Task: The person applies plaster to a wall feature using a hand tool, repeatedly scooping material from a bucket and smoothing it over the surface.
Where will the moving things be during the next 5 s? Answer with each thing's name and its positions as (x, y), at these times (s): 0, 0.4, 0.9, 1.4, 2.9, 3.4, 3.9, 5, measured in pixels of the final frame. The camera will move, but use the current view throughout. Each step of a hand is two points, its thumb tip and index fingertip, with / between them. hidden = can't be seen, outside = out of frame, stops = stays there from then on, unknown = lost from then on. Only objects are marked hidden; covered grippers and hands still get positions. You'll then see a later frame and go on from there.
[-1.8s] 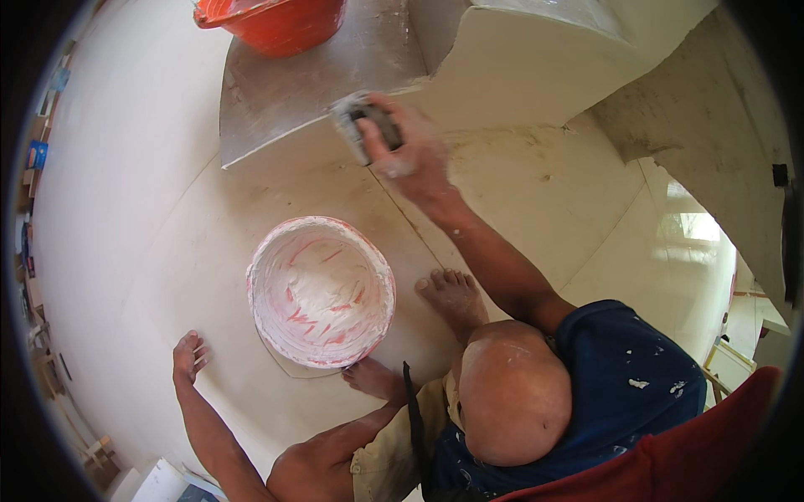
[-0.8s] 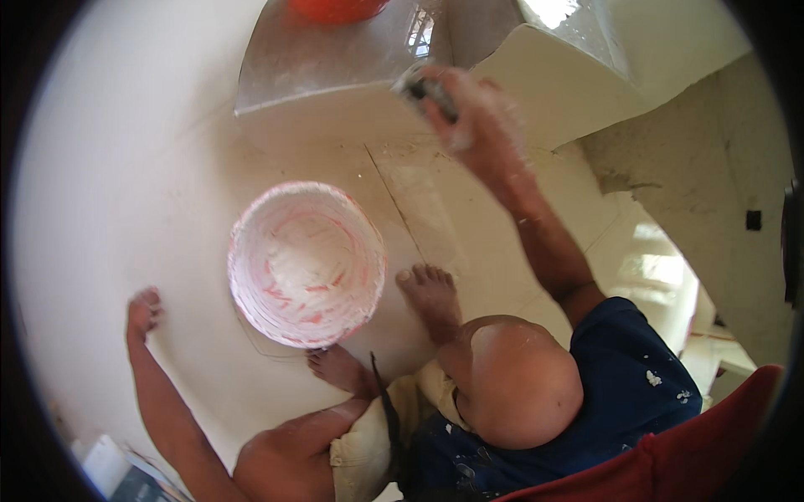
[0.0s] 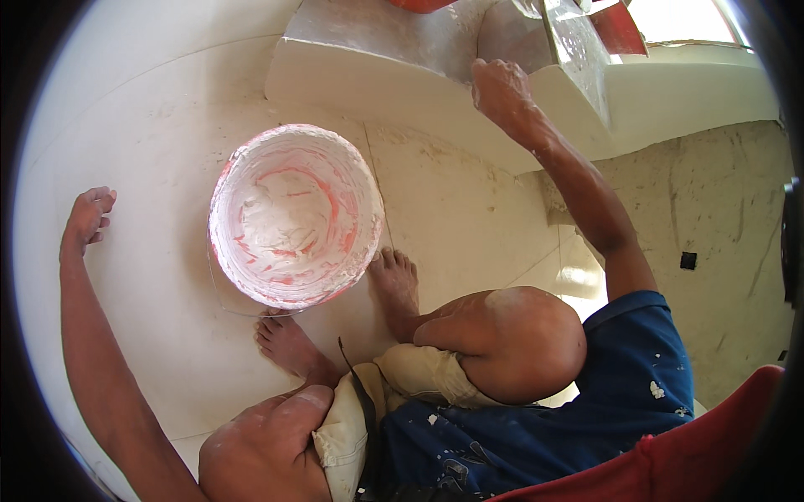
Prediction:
right hand: (485, 85)/(482, 79) (499, 65)/(503, 50) (502, 82)/(505, 75) (492, 87)/(495, 90) (481, 57)/(470, 51) (476, 60)/(466, 48) outside outside

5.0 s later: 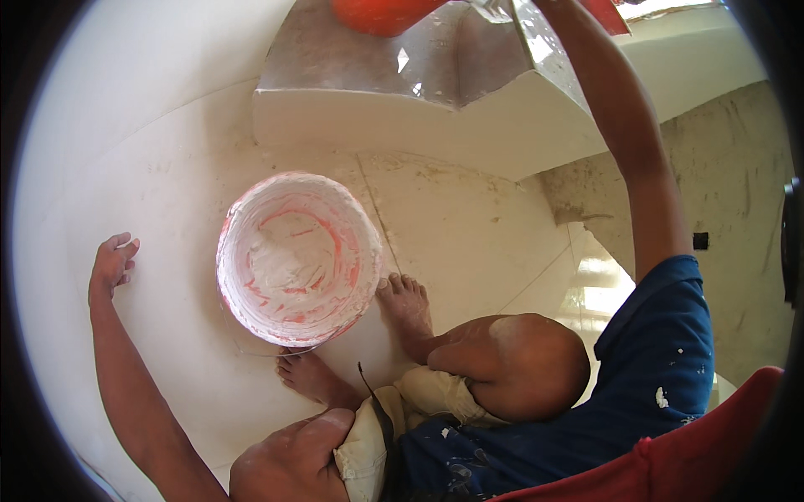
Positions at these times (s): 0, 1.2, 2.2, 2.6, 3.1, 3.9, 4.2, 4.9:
small dark plastering float: hidden (545, 57) (510, 53) (469, 98) (481, 98) (442, 119) (391, 119) (392, 117)
right hand: outside (544, 60)/(537, 38) (512, 63)/(511, 42) (486, 111)/(477, 94) (495, 112)/(487, 94) (447, 117)/(462, 107) (395, 125)/(408, 105) (388, 126)/(405, 109)

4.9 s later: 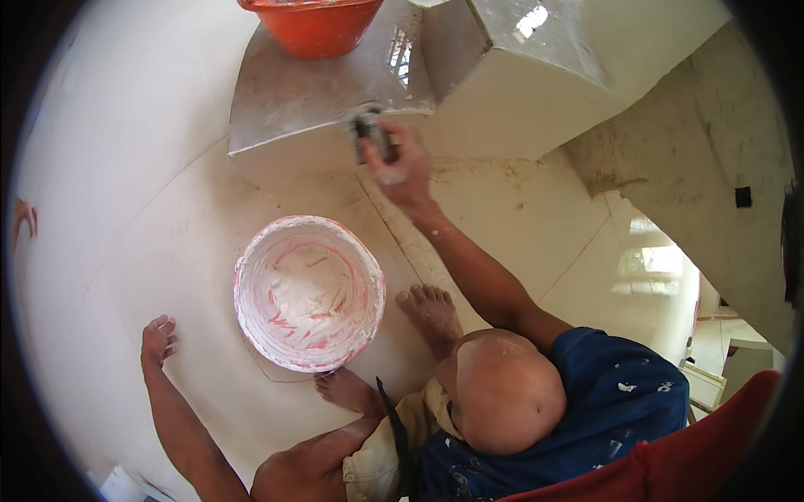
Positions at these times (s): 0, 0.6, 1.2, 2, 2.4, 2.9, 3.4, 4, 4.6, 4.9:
small dark plastering float: (371, 134) (331, 148) (369, 141) (415, 100) (247, 157) (226, 197) outside (357, 13) (418, 133) (419, 130)
left hand: (172, 315)/(166, 313) (174, 319)/(168, 317) (163, 318)/(158, 316) (175, 290)/(167, 286) (172, 300)/(164, 297) (173, 328)/(166, 326) (173, 317)/(165, 315) (170, 318)/(164, 316) (170, 329)/(164, 328) (169, 334)/(162, 332)
right hand: (368, 145)/(382, 121) (342, 162)/(356, 138) (362, 154)/(375, 131) (421, 97)/(430, 86) (257, 149)/(260, 130) (244, 180)/(233, 149) outside (362, 1)/outside (424, 148)/(429, 129) (416, 151)/(422, 132)

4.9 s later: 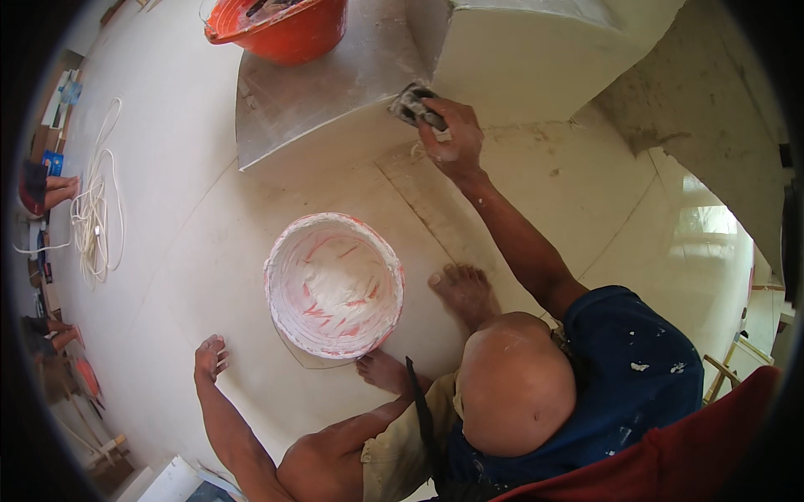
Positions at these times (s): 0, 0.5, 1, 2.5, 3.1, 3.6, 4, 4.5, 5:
small dark plastering float: (416, 107) (356, 146) (377, 132) (321, 152) (336, 156) (374, 131) (549, 106) (436, 96) (534, 90)
left hand: (222, 337)/(217, 336) (223, 328)/(218, 327) (221, 325)/(217, 323) (218, 335)/(214, 334) (215, 338)/(210, 336) (208, 328)/(204, 326) (228, 371)/(225, 368) (211, 335)/(207, 331) (216, 346)/(214, 343)
right hand: (418, 129)/(418, 109) (376, 157)/(370, 136) (382, 143)/(388, 120) (342, 160)/(340, 141) (354, 166)/(351, 148) (382, 149)/(389, 136) (540, 105)/(554, 112) (445, 114)/(456, 105) (533, 97)/(544, 97)

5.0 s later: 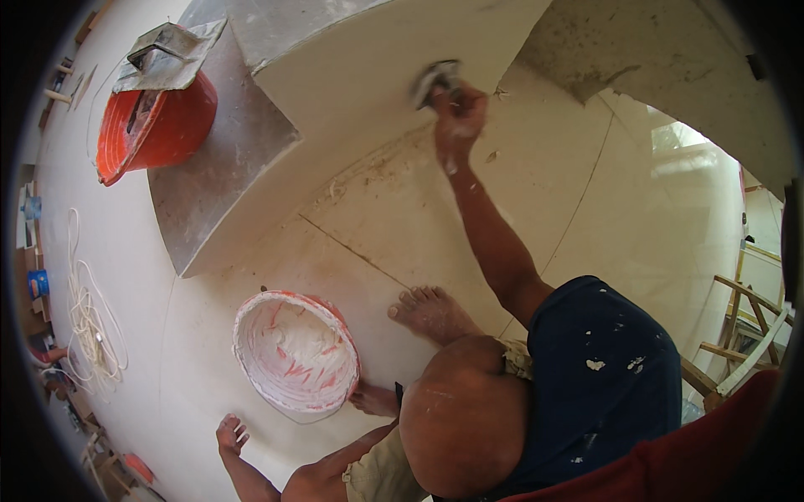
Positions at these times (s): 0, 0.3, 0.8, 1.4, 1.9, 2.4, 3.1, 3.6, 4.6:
small dark plastering float: (436, 84) (376, 130) (335, 135) (367, 112) (421, 58) (369, 84) (428, 65) (406, 68) outside
left hand: (232, 415)/(231, 412) (220, 401)/(219, 395) (221, 407)/(223, 403) unknown
right hand: (436, 93)/(451, 87) (383, 144)/(394, 132) (358, 135)/(377, 117) (392, 114)/(413, 93) (431, 70)/(455, 52) (397, 98)/(410, 74) (448, 68)/(467, 46) (438, 65)/(457, 41) outside

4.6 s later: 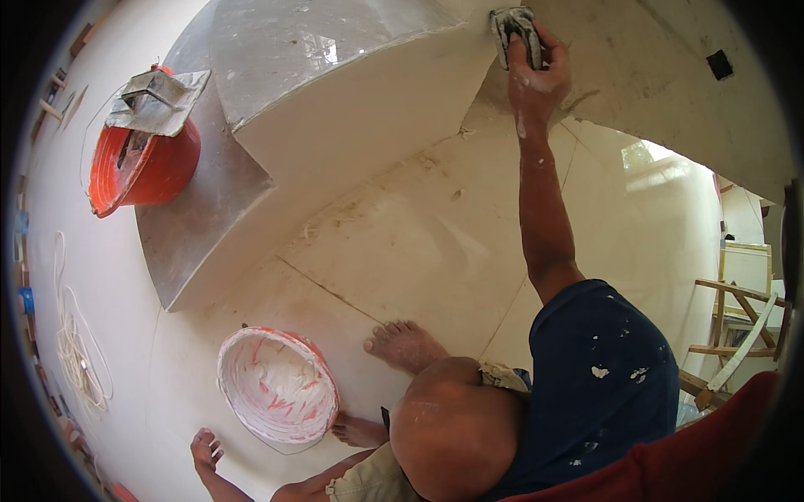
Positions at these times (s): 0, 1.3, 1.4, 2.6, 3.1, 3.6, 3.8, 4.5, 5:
small dark plastering float: (516, 38) (426, 67) (387, 88) (438, 145) (407, 163) (343, 189) (385, 177) (350, 185) (329, 220)
right hand: (506, 32)/(526, 22) (414, 89)/(436, 72) (386, 106)/(406, 85) (447, 141)/(442, 141) (410, 162)/(411, 159) (348, 190)/(362, 170) (389, 177)/(387, 177) (350, 189)/(354, 185) (327, 222)/(331, 216)

